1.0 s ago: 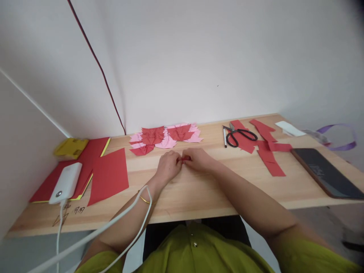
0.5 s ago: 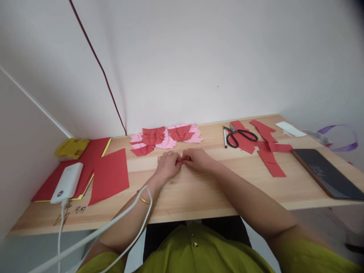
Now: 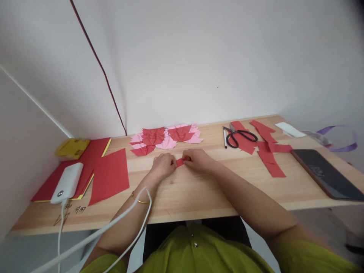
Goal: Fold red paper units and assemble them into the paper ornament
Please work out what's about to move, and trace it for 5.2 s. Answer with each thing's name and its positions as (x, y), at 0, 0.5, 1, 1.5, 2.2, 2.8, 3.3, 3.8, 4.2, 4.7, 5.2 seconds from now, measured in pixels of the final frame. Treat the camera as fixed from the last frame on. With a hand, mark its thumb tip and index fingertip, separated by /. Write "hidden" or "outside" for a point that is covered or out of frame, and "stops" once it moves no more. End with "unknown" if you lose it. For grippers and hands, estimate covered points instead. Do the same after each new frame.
left hand: (173, 165)/(174, 167) (174, 165)/(174, 167) (177, 158)/(177, 160) (173, 160)/(174, 162) (179, 160)/(178, 162) (171, 163)/(170, 165) (179, 162)/(178, 163) (172, 165)/(172, 167) (173, 158)/(171, 162) (180, 163)/(180, 164) (173, 164)/(173, 166)

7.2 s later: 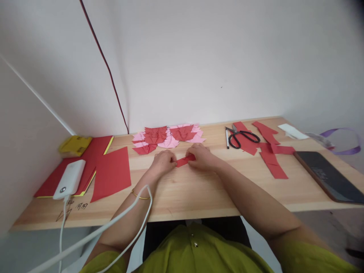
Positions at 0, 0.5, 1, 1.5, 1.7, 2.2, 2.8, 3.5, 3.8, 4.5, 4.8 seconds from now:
small folded red paper piece: (183, 162) (185, 160) (185, 161) (180, 156) (183, 154) (183, 153) (182, 152) (182, 152) (182, 152) (178, 148) (178, 150)
left hand: (174, 163)/(175, 164) (179, 163)/(180, 158) (180, 164)/(180, 160) (178, 159)/(178, 153) (179, 151)/(176, 145) (183, 154)/(178, 155) (182, 153)/(178, 157) (183, 154)/(181, 155) (182, 154)/(180, 154) (182, 152)/(182, 152) (181, 148)/(180, 151)
right hand: (191, 162)/(188, 158) (191, 162)/(188, 157) (191, 164)/(190, 160) (187, 157)/(189, 160) (185, 154)/(188, 157) (184, 153)/(185, 154) (183, 153)/(187, 155) (185, 149)/(185, 147) (187, 153)/(184, 147) (185, 151)/(185, 150) (183, 154)/(184, 153)

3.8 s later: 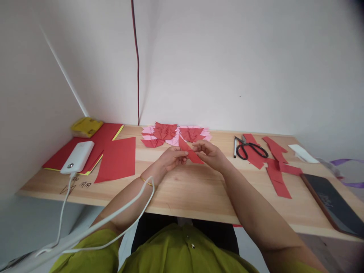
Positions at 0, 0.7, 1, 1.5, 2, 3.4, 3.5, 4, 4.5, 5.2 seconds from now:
small folded red paper piece: (190, 152) (186, 147) (186, 149) (186, 148) (189, 146) stops

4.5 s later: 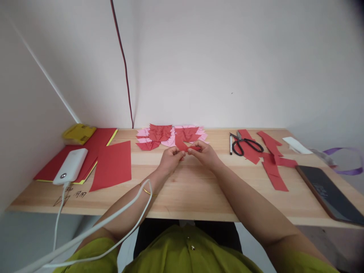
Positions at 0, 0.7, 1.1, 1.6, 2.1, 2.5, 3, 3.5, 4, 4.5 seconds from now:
small folded red paper piece: (183, 146) (185, 145) (186, 145) (189, 149) (190, 149) (190, 149) (190, 153) (186, 156) stops
right hand: (189, 150)/(191, 150) (187, 152)/(188, 149) (187, 153)/(190, 155) (186, 154)/(189, 157) (186, 151)/(187, 154) (186, 153)/(183, 154) (187, 152)/(186, 151) (187, 155)/(186, 153) (189, 152)/(187, 149) unknown

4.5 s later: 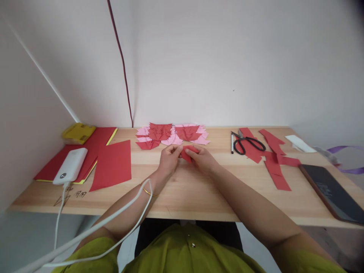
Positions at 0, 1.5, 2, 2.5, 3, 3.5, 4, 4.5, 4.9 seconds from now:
left hand: (183, 147)/(182, 150) (189, 151)/(186, 154) (185, 148)/(184, 151) (187, 149)/(185, 151) (187, 150)/(185, 153) (183, 152)/(185, 152) (192, 168)/(190, 167) (195, 170)/(191, 169) (196, 172)/(192, 167)

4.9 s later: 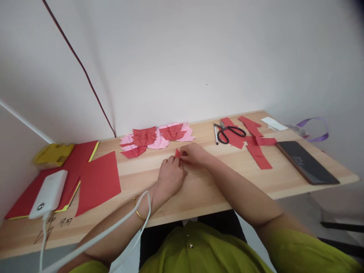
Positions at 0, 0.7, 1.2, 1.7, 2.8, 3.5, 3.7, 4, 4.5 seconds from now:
right hand: (181, 157)/(183, 158) (179, 159)/(183, 154) (174, 151)/(181, 151) (177, 148)/(181, 148) (182, 151)/(180, 147) (182, 153)/(180, 146) (184, 150)/(180, 144) (186, 151)/(180, 146) (184, 154)/(181, 148)

